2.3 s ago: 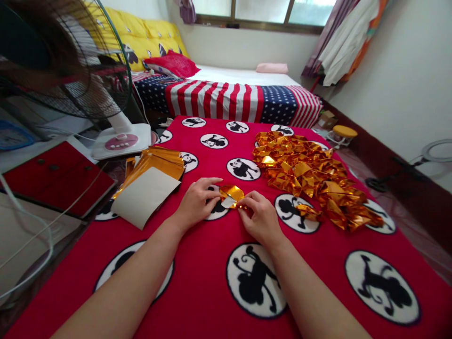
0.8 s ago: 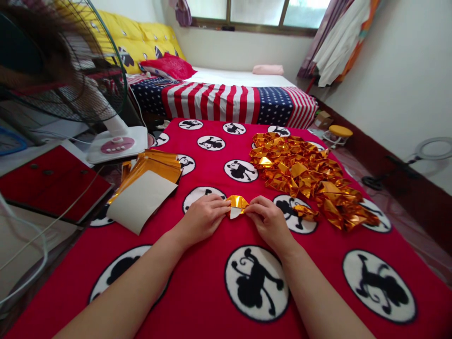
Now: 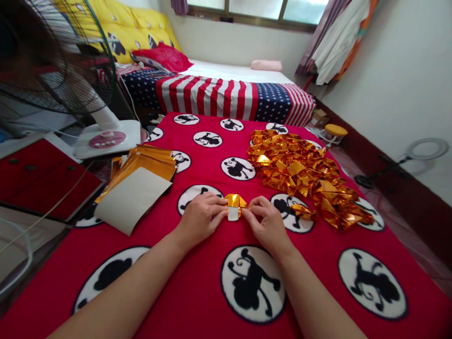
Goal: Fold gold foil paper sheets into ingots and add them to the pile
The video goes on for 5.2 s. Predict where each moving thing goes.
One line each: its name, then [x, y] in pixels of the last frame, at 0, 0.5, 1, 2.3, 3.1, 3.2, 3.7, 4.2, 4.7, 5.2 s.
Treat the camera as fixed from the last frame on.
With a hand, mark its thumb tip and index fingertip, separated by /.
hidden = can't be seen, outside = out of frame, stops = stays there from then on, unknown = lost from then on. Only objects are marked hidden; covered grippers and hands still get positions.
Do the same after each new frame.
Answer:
left hand: [228, 212]/[231, 214] [228, 212]/[231, 212] [231, 218]/[230, 211] [226, 214]/[231, 209] [226, 206]/[228, 206] [226, 203]/[227, 206] [225, 199]/[225, 203] [226, 199]/[222, 203] [225, 199]/[222, 198] [226, 199]/[225, 197]
right hand: [244, 210]/[243, 218] [241, 212]/[242, 213] [241, 215]/[243, 214] [243, 217]/[240, 210] [245, 206]/[242, 208] [245, 204]/[243, 207] [244, 201]/[242, 204] [244, 202]/[243, 203] stops

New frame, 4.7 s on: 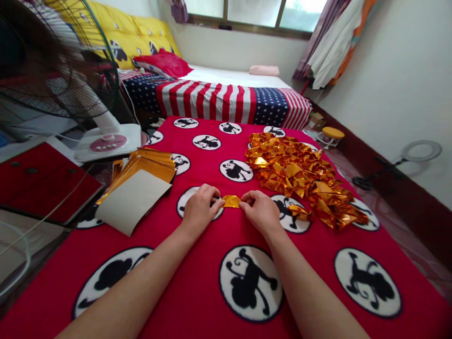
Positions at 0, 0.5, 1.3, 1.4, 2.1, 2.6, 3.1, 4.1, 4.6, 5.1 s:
folded gold foil paper: [231, 202] [230, 202] [229, 201] [229, 201] [227, 200] [223, 205] [221, 205] [228, 203] [228, 206] [228, 208]
left hand: [223, 201]/[220, 199] [225, 201]/[224, 199] [225, 201]/[226, 200] [225, 201]/[226, 201] [225, 199]/[224, 199] [227, 202]/[226, 202] [222, 198]/[221, 198] [228, 206]/[230, 202] stops
right hand: [241, 203]/[242, 203] [239, 202]/[241, 205] [234, 200]/[234, 204] [233, 200]/[233, 203] [233, 199]/[233, 199] [229, 203]/[227, 209] [228, 204]/[228, 209] [231, 201]/[229, 197] [231, 201]/[230, 203] [231, 202]/[228, 203]

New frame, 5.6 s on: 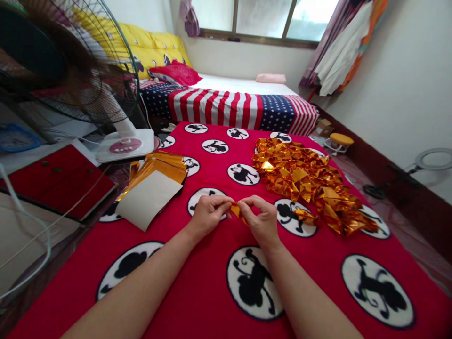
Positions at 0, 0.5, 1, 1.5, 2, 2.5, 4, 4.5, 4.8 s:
folded gold foil paper: [235, 209] [236, 213] [239, 213] [235, 207] [239, 201] [235, 199] stops
left hand: [234, 205]/[238, 206] [235, 208]/[236, 212] [235, 207]/[225, 221] [233, 200]/[227, 217] [230, 197]/[227, 215] [228, 196]/[223, 215] [218, 188]/[225, 199] [231, 198]/[233, 195] [231, 199]/[232, 195]
right hand: [240, 202]/[239, 208] [238, 206]/[237, 211] [240, 204]/[237, 201] [240, 200]/[239, 204] [230, 203]/[232, 206] [240, 199]/[232, 206] [251, 196]/[250, 210] [248, 194]/[248, 200] [243, 197]/[243, 197]

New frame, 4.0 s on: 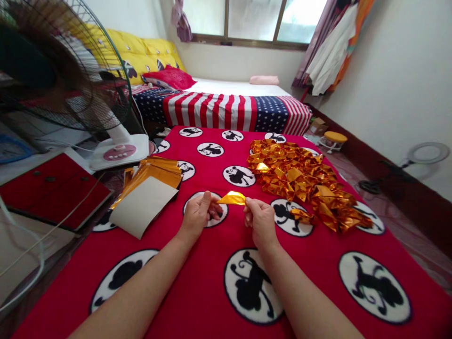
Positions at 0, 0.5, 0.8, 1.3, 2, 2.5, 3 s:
left hand: [212, 192]/[220, 202] [226, 201]/[228, 197] [226, 202]/[227, 197] [224, 204]/[226, 196] [224, 207]/[231, 202] [217, 201]/[221, 197] [219, 201]/[216, 207]
right hand: [246, 198]/[246, 212] [243, 196]/[243, 202] [238, 199]/[238, 200] [237, 200]/[237, 200] [230, 207]/[232, 201] [242, 203]/[237, 203] [241, 202]/[240, 209]

